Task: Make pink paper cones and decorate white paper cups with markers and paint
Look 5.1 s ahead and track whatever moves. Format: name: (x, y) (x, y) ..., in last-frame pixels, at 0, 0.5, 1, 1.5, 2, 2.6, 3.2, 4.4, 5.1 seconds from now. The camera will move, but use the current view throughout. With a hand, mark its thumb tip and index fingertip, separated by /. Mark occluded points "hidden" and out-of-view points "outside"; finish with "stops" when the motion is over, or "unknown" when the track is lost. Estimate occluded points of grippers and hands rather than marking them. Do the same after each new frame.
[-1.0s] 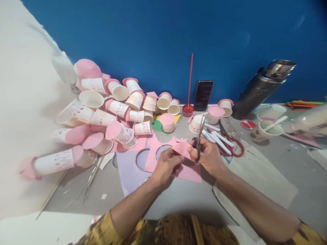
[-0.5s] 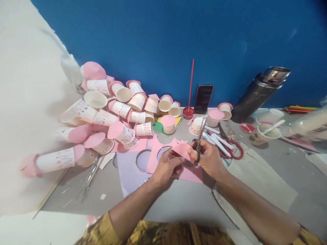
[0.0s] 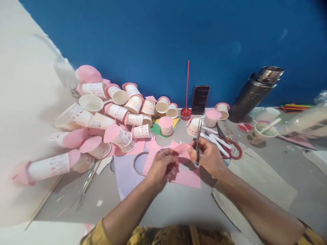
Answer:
pink paper circle: (182, 150) (179, 157) (183, 154) (184, 153) (161, 135) (164, 139) (163, 139) stops
black-handled scissors: (197, 143) (194, 150) (199, 139) (200, 137) (185, 154) (183, 161) stops
left hand: (179, 158)/(178, 161) (178, 161)/(181, 157) (183, 160)/(182, 160) (181, 153)/(175, 156) (159, 139)/(158, 141) (161, 142)/(160, 144) stops
right hand: (188, 152)/(189, 150) (185, 156)/(187, 148) (187, 149)/(191, 146) (188, 145)/(192, 144) (178, 166)/(182, 165) (175, 174)/(186, 173) (175, 171)/(189, 173) (174, 171)/(190, 174) (174, 171)/(192, 174)

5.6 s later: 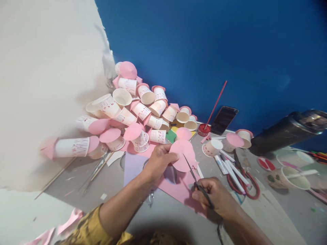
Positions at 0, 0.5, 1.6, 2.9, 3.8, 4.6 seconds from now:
pink paper circle: (182, 155) (183, 157) (198, 174) (187, 153) (194, 166) (194, 167)
black-handled scissors: (197, 184) (198, 184) (208, 188) (208, 164) (201, 157) (201, 157)
left hand: (181, 158)/(178, 158) (182, 158)/(184, 158) (198, 174)/(198, 171) (191, 163)/(187, 159) (197, 173)/(190, 165) (189, 173)/(189, 174)
right hand: (187, 193)/(206, 203) (189, 198)/(206, 206) (199, 194)/(196, 189) (213, 170)/(211, 173) (202, 164)/(203, 160) (203, 170)/(202, 165)

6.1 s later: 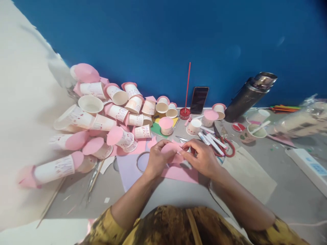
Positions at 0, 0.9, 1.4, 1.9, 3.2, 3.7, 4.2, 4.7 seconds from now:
pink paper circle: (173, 152) (177, 155) (177, 158) stops
left hand: (177, 150)/(173, 147) (177, 149)/(174, 151) (177, 151)/(175, 154) (179, 153)/(176, 155) (179, 153)/(172, 159) (179, 152)/(174, 158) (180, 155)/(178, 155) (181, 154)/(173, 158)
right hand: (182, 152)/(182, 150) (184, 149)/(185, 153) (184, 150)/(183, 155) (182, 153)/(186, 160) (184, 155)/(183, 158) stops

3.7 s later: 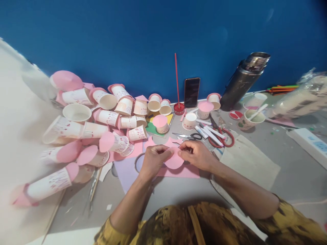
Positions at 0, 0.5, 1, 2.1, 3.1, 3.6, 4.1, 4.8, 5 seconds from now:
pink paper circle: (174, 158) (176, 158) (174, 158) (179, 159) (172, 150) (172, 151) (174, 157) stops
white glue stick: (201, 132) (201, 132) (201, 132) (201, 132) (198, 132) (185, 140) (184, 146) (180, 149) (180, 150)
left hand: (175, 150)/(170, 157) (177, 153)/(175, 153) (177, 152)/(170, 157) (182, 157)/(178, 162) (172, 148)/(171, 154) (172, 149)/(171, 152) (173, 148)/(172, 153) (169, 149)/(169, 154) (169, 149)/(169, 153)
right hand: (180, 152)/(180, 155) (182, 151)/(182, 155) (182, 151)/(180, 153) (184, 149)/(182, 144) (201, 135)/(203, 133) (189, 143)/(188, 140) (186, 148)/(183, 144) (181, 151)/(180, 149) (181, 151)/(181, 151)

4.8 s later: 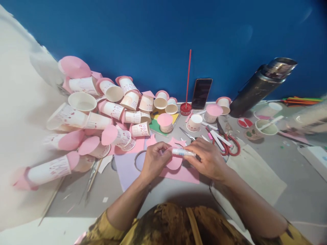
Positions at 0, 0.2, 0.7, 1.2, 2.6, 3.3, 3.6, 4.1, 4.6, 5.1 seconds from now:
pink paper circle: (174, 161) (174, 160) (173, 160) (176, 161) (178, 164) (181, 163) (189, 162) (188, 157) (183, 162) (181, 156)
white glue stick: (183, 152) (183, 154) (182, 153) (191, 142) (191, 149) (193, 147) (194, 145) (198, 140) (201, 146) (190, 156)
left hand: (172, 150)/(172, 155) (172, 150)/(172, 155) (170, 149)/(170, 154) (173, 151)/(172, 157) (176, 154)/(173, 160) (180, 154)/(174, 160) (178, 151)/(183, 148) (181, 160)/(178, 159) (180, 156)/(178, 162) (180, 152)/(177, 160)
right hand: (184, 155)/(183, 152) (184, 154)/(184, 154) (182, 157)/(181, 153) (192, 146)/(189, 142) (182, 156)/(186, 158) (184, 152)/(189, 157) (187, 155)/(189, 154) (190, 146)/(189, 150) (189, 156)/(191, 157) (193, 150)/(195, 160)

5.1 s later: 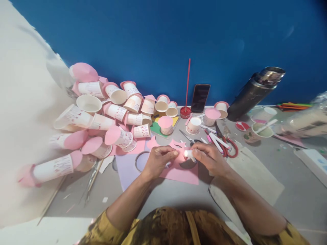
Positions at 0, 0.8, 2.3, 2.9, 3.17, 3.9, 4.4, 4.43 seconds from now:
white glue stick: (190, 155) (190, 152) (189, 153) (188, 153) (187, 155) (196, 156) (200, 153) (201, 153)
right hand: (192, 149)/(194, 160) (186, 154)/(188, 152) (184, 154)/(186, 153) (183, 153)/(186, 152) (182, 157)/(185, 155) (180, 158)/(182, 151) (185, 156)/(186, 159) (185, 156)/(186, 158)

